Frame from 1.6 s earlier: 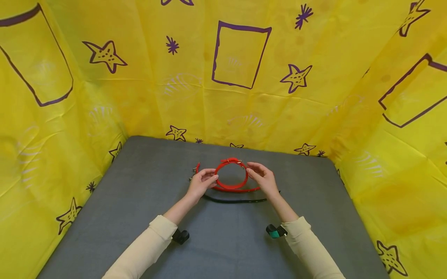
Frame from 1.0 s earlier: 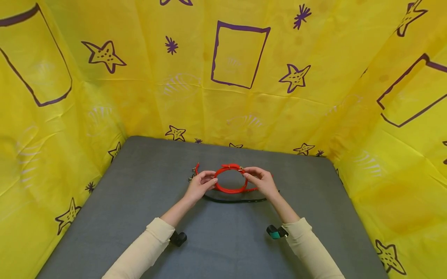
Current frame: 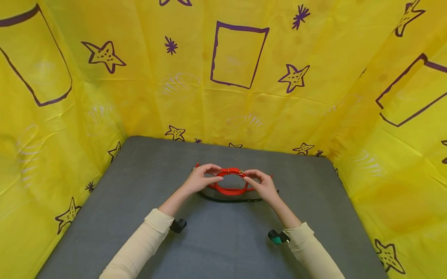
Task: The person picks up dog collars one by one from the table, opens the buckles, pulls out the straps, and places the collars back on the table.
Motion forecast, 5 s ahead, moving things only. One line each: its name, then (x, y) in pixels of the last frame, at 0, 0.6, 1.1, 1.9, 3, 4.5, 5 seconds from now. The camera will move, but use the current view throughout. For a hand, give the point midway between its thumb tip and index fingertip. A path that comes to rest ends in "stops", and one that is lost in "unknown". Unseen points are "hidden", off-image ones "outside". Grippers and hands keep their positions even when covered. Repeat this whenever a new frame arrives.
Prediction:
left hand: (219, 175) (218, 180) (219, 182) (222, 185) stops
right hand: (242, 177) (240, 180) (235, 180) (232, 185) stops

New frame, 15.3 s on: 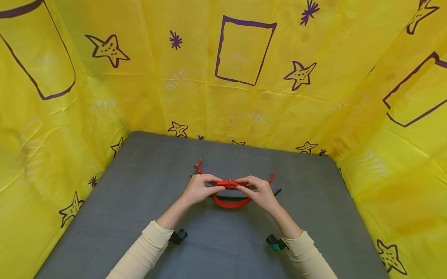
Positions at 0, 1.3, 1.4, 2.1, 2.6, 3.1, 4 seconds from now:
red dog collar: (231, 205) (232, 208) (232, 208) (232, 213) (235, 209) (235, 212) (234, 215)
left hand: (221, 187) (215, 184) (214, 183) (196, 182) (187, 186) (184, 192) (185, 196)
right hand: (235, 187) (242, 186) (244, 185) (260, 188) (270, 202) (270, 208) (272, 212)

